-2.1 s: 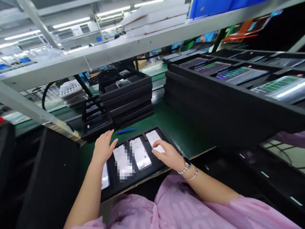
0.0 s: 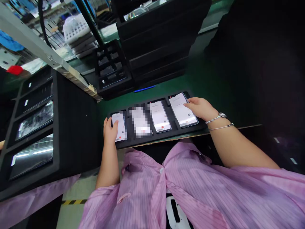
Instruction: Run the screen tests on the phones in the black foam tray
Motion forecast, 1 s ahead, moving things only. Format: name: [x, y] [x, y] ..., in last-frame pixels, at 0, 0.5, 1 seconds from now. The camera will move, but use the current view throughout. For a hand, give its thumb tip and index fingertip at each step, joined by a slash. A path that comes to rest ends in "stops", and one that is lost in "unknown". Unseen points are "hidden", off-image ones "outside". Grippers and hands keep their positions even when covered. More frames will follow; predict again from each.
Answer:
left hand: [116, 121]/[112, 117] [114, 124]/[110, 119] [111, 125]/[110, 123]

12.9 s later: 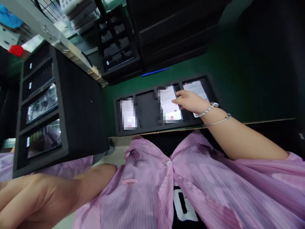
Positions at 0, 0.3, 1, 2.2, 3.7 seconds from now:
blue-edged smartphone: hidden [122, 107] [150, 109] stops
blue-edged smartphone: [197, 95] [197, 95] [197, 95] [197, 95] [232, 76]
right hand: [171, 102]/[173, 97] [192, 101]/[188, 91] [215, 109]/[208, 108] [209, 94]/[212, 83] [235, 82]/[218, 85]

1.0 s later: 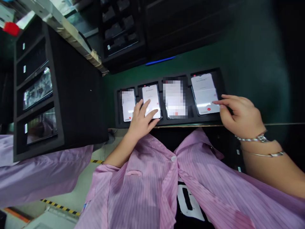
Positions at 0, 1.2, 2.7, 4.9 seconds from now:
blue-edged smartphone: [205, 94] [205, 94] [251, 68] [202, 98]
left hand: [157, 118]/[155, 110] [129, 108]/[121, 94] unknown
right hand: [222, 106]/[214, 104] [217, 89]/[223, 76] [252, 77]/[230, 79] unknown

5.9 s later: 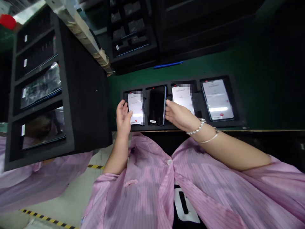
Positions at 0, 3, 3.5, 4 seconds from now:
blue-edged smartphone: [183, 100] hidden hidden [264, 87]
left hand: [131, 111]/[124, 101] [156, 126]/[156, 118] [157, 126]/[156, 119] [155, 123]/[155, 115]

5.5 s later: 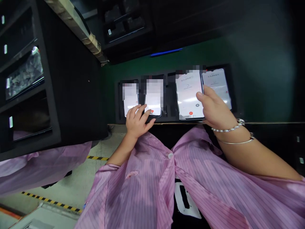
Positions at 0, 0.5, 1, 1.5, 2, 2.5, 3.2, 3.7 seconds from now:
blue-edged smartphone: [190, 95] [185, 94] [180, 93] stops
left hand: [153, 119]/[150, 111] [132, 120]/[128, 113] [130, 119]/[131, 112] [140, 119]/[136, 109] [150, 118]/[146, 108] [130, 121]/[123, 113] [130, 121]/[123, 112] [130, 121]/[120, 112]

